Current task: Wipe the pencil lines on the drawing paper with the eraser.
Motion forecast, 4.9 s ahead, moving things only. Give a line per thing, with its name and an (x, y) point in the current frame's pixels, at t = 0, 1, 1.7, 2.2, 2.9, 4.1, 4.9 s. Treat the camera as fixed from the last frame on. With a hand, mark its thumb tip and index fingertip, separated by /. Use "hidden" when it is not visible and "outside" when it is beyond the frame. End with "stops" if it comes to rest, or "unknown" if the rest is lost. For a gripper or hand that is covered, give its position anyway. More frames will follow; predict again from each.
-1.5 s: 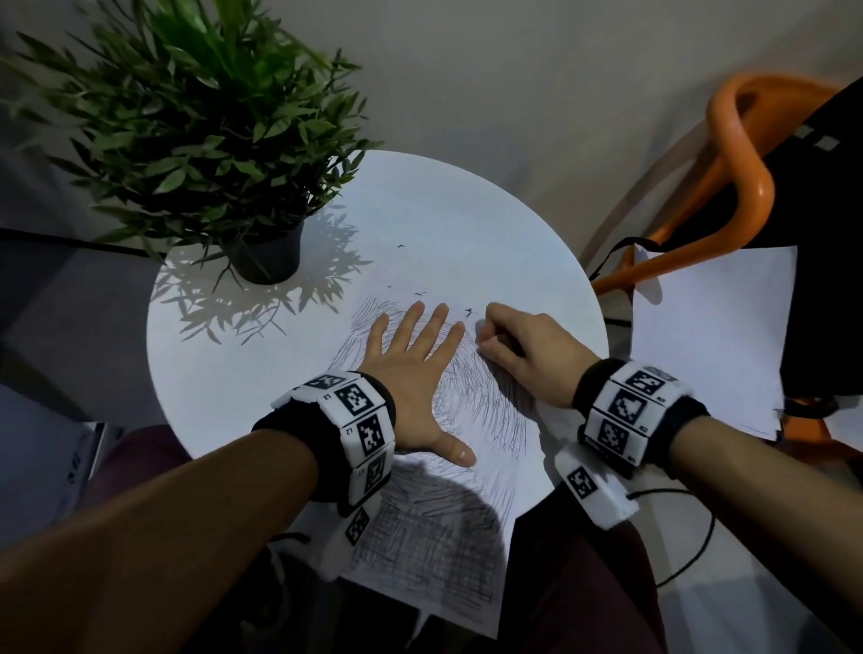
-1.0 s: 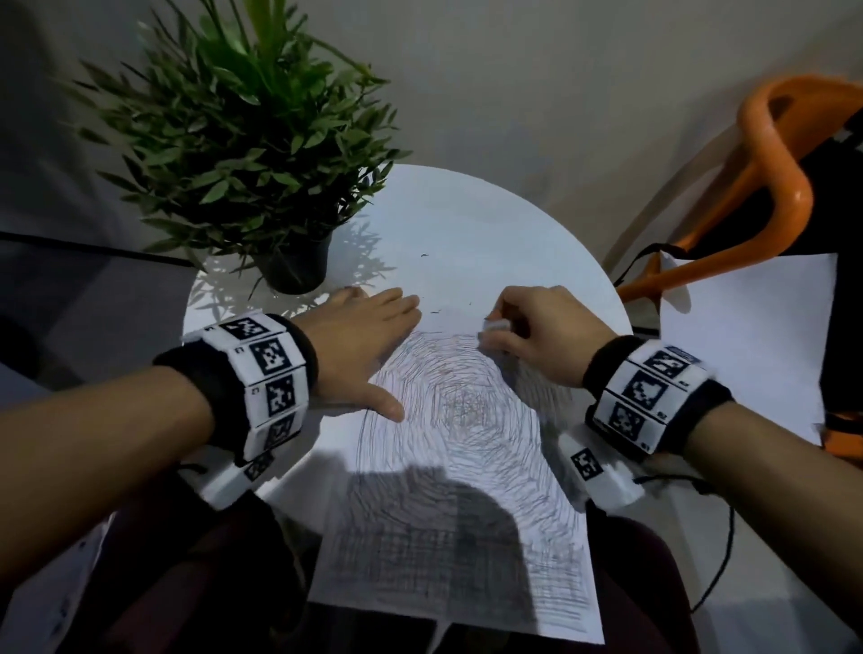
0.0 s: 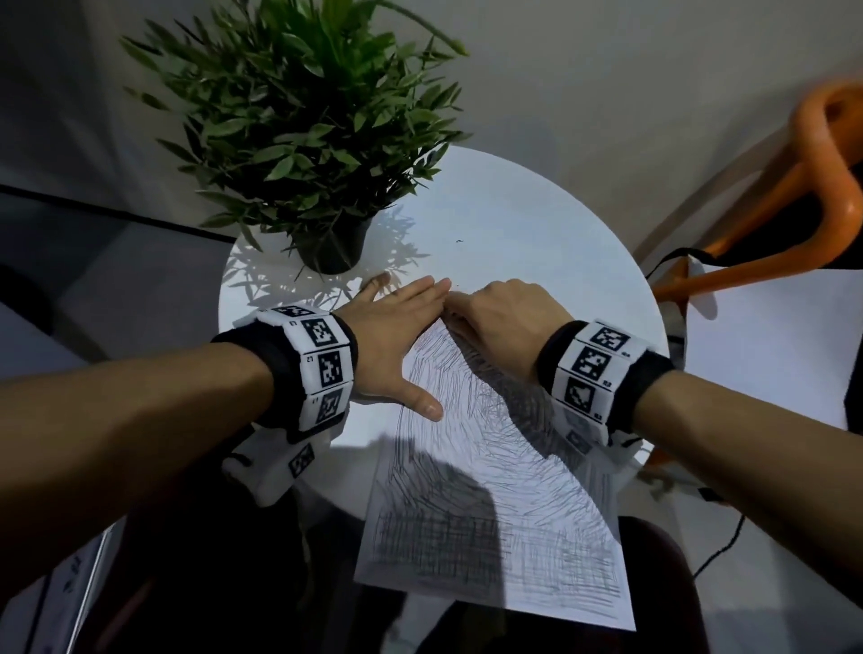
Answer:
left hand: (447, 416)/(456, 288) (447, 415)/(455, 290) (444, 422)/(453, 292) (418, 413)/(434, 289) (428, 426)/(448, 295) stops
right hand: (449, 313)/(448, 304) (438, 354)/(441, 345) (429, 401)/(438, 396) (470, 353)/(482, 360) (449, 328)/(448, 320) (442, 335)/(448, 326) (448, 336)/(451, 327)

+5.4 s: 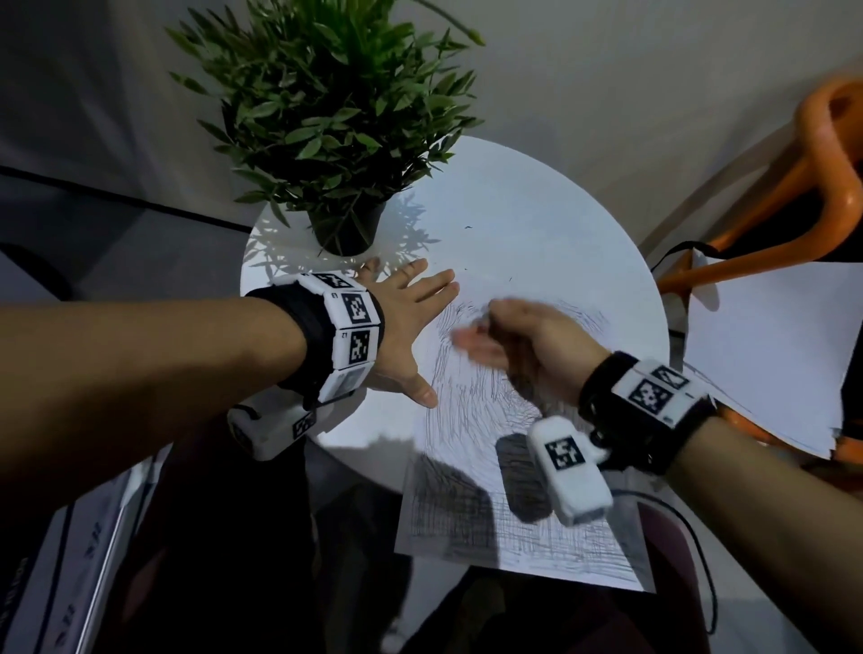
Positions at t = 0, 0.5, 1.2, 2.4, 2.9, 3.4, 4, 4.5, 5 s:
small white eraser: hidden (519, 270) (510, 298) (456, 304) hidden hidden hidden hidden hidden
left hand: (436, 403)/(455, 281) (436, 405)/(453, 281) (460, 378)/(473, 269) (451, 398)/(466, 273) (445, 401)/(462, 283) stops
right hand: (486, 306)/(481, 322) (521, 261)/(510, 278) (515, 287)/(504, 302) (458, 307)/(462, 313) (452, 338)/(454, 340) (448, 319)/(453, 311) (449, 330)/(456, 324) (437, 349)/(444, 345) (443, 360)/(449, 355)

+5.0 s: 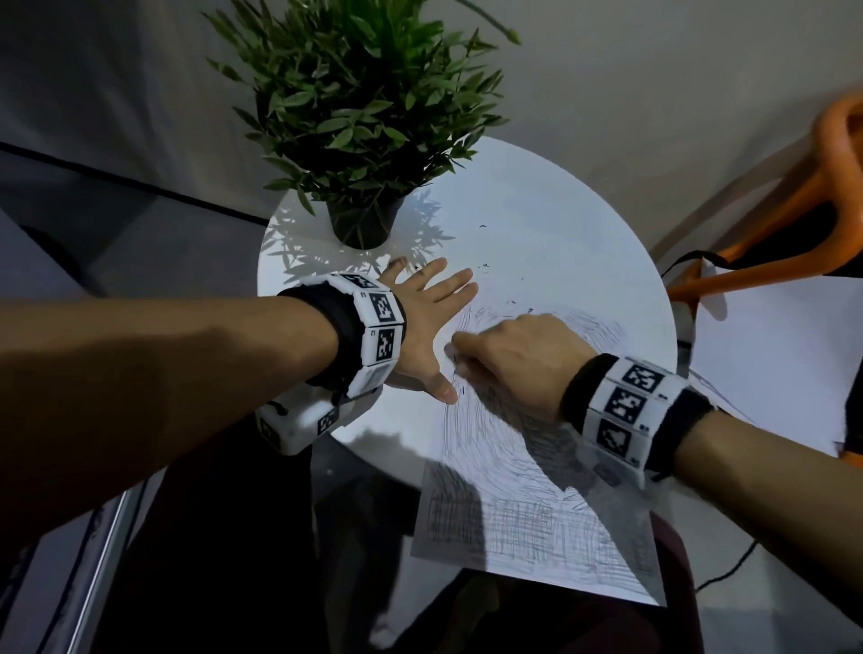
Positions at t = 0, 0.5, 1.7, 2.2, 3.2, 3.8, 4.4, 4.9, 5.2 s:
small white eraser: hidden hidden (511, 327) (503, 328) (479, 312) (472, 310) (484, 315) (461, 314) (459, 298)
left hand: (455, 397)/(472, 280) (456, 399)/(472, 283) (461, 363)/(464, 297) (494, 448)/(512, 405) (466, 451)/(527, 430) (473, 435)/(526, 431) (496, 444)/(506, 389) stops
right hand: (455, 356)/(461, 352) (461, 338)/(474, 341) (506, 330)/(514, 340) (498, 333)/(511, 341) (478, 323)/(482, 319) (473, 315)/(480, 313) (481, 329)/(490, 337) (463, 319)/(467, 319) (459, 308)/(464, 301)

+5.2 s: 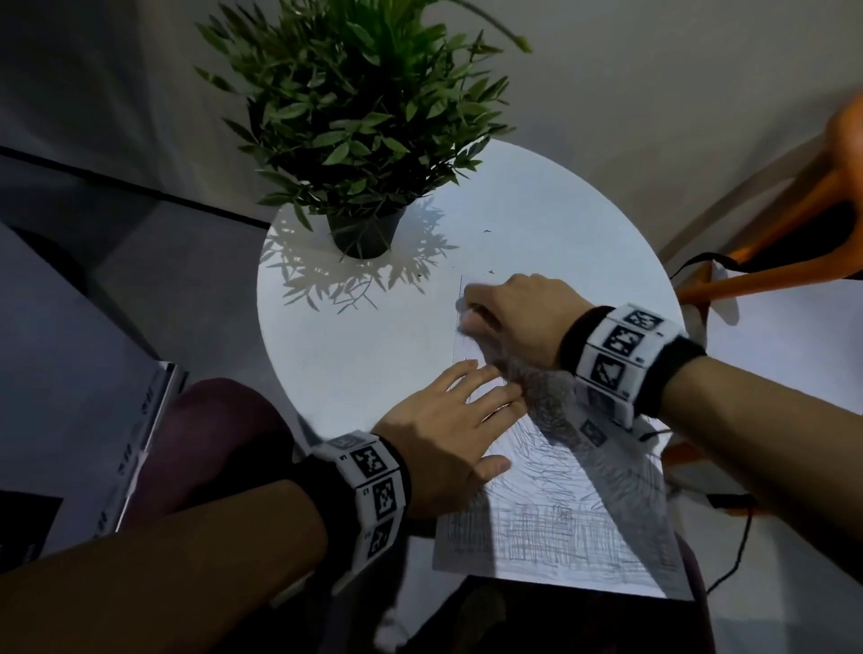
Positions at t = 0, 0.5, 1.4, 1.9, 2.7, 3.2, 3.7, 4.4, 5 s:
small white eraser: (462, 305) (463, 307) (470, 295) (459, 329) (473, 299) (479, 290) (480, 326) (481, 302) (487, 315)
left hand: (502, 458)/(511, 400) (497, 458)/(496, 411) (508, 455)/(515, 396) (496, 465)/(495, 416) (504, 453)/(520, 388) (511, 455)/(529, 391) (499, 463)/(511, 405) stops
right hand: (463, 314)/(468, 308) (464, 311)/(470, 305) (459, 301)/(475, 309) (458, 343)/(465, 338) (469, 306)/(481, 307) (470, 303)/(493, 312) (478, 328)/(481, 330) (474, 310)/(482, 313) (478, 334)/(494, 345)

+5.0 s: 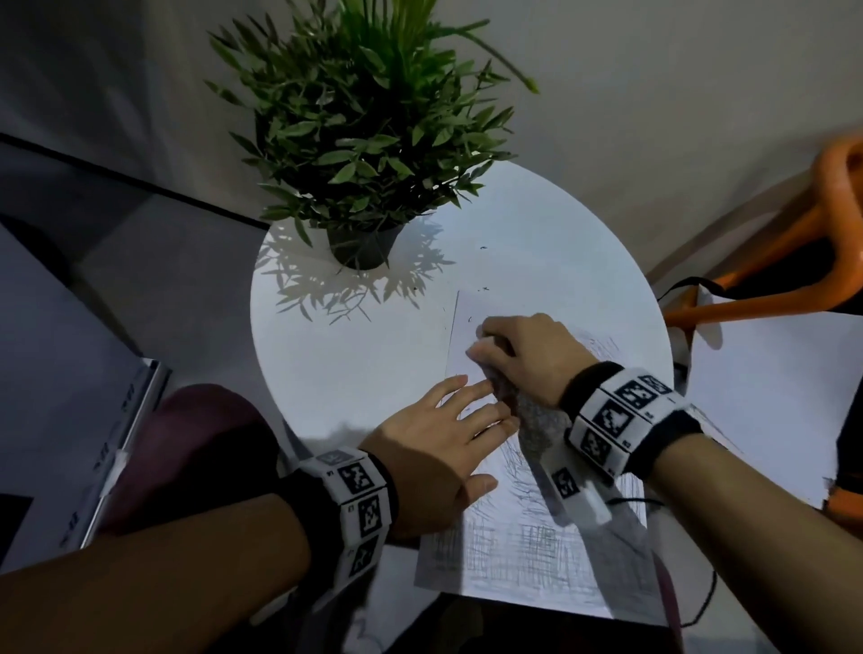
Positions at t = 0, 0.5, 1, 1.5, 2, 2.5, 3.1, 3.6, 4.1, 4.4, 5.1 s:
small white eraser: (480, 333) (495, 308) (492, 335) (493, 308) (489, 309) (509, 306) (476, 314) (478, 298) (501, 316) (524, 335) (508, 348)
left hand: (485, 479)/(495, 424) (482, 480)/(490, 426) (484, 476)/(498, 419) (483, 480)/(490, 428) (482, 479)/(488, 427) (493, 473)/(510, 411) (487, 480)/(491, 424) (495, 476)/(499, 418) (486, 482)/(489, 430) (507, 447)/(513, 373) (518, 407)/(480, 326)
right hand: (471, 352)/(486, 363) (488, 322)/(494, 328) (486, 351)/(497, 361) (487, 319)/(491, 324) (482, 320)/(490, 327) (501, 309)/(515, 329) (472, 320)/(479, 323) (468, 306)/(478, 314) (502, 311)/(512, 339) (524, 331)/(529, 341) (500, 358)/(525, 377)

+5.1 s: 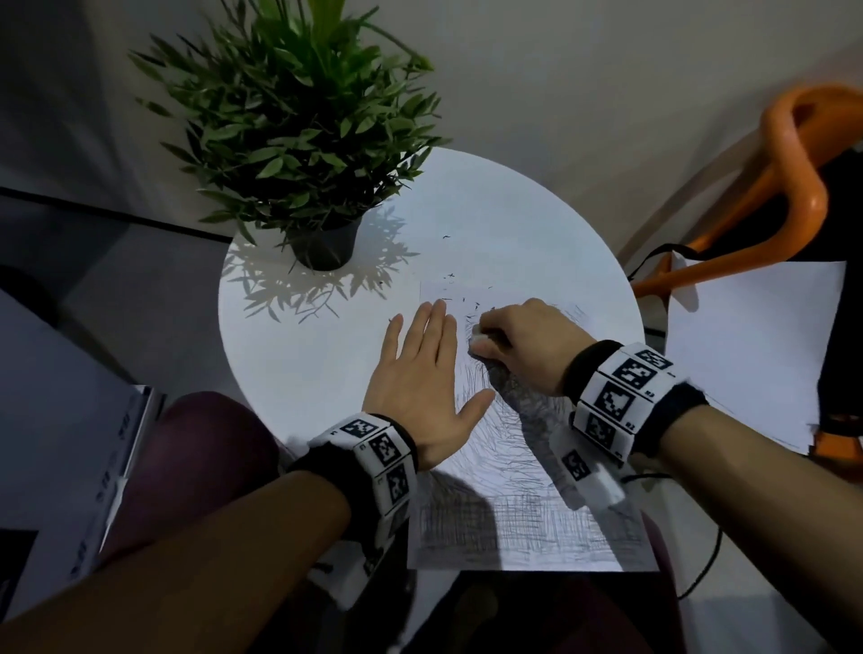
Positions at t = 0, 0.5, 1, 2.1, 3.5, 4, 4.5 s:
small white eraser: (476, 330) (472, 335) (466, 326) (468, 308) (474, 319) hidden hidden
left hand: (490, 385)/(448, 312) (502, 396)/(445, 310) (502, 394)/(442, 308) (502, 396)/(438, 308) (448, 398)/(453, 290) (436, 418)/(453, 295) (437, 415)/(455, 294)
right hand: (470, 341)/(495, 356) (470, 346)/(488, 356) (461, 340)/(476, 349) (463, 315)/(473, 325) (472, 329)/(484, 328) (461, 345)/(461, 352) (459, 333)/(459, 336)

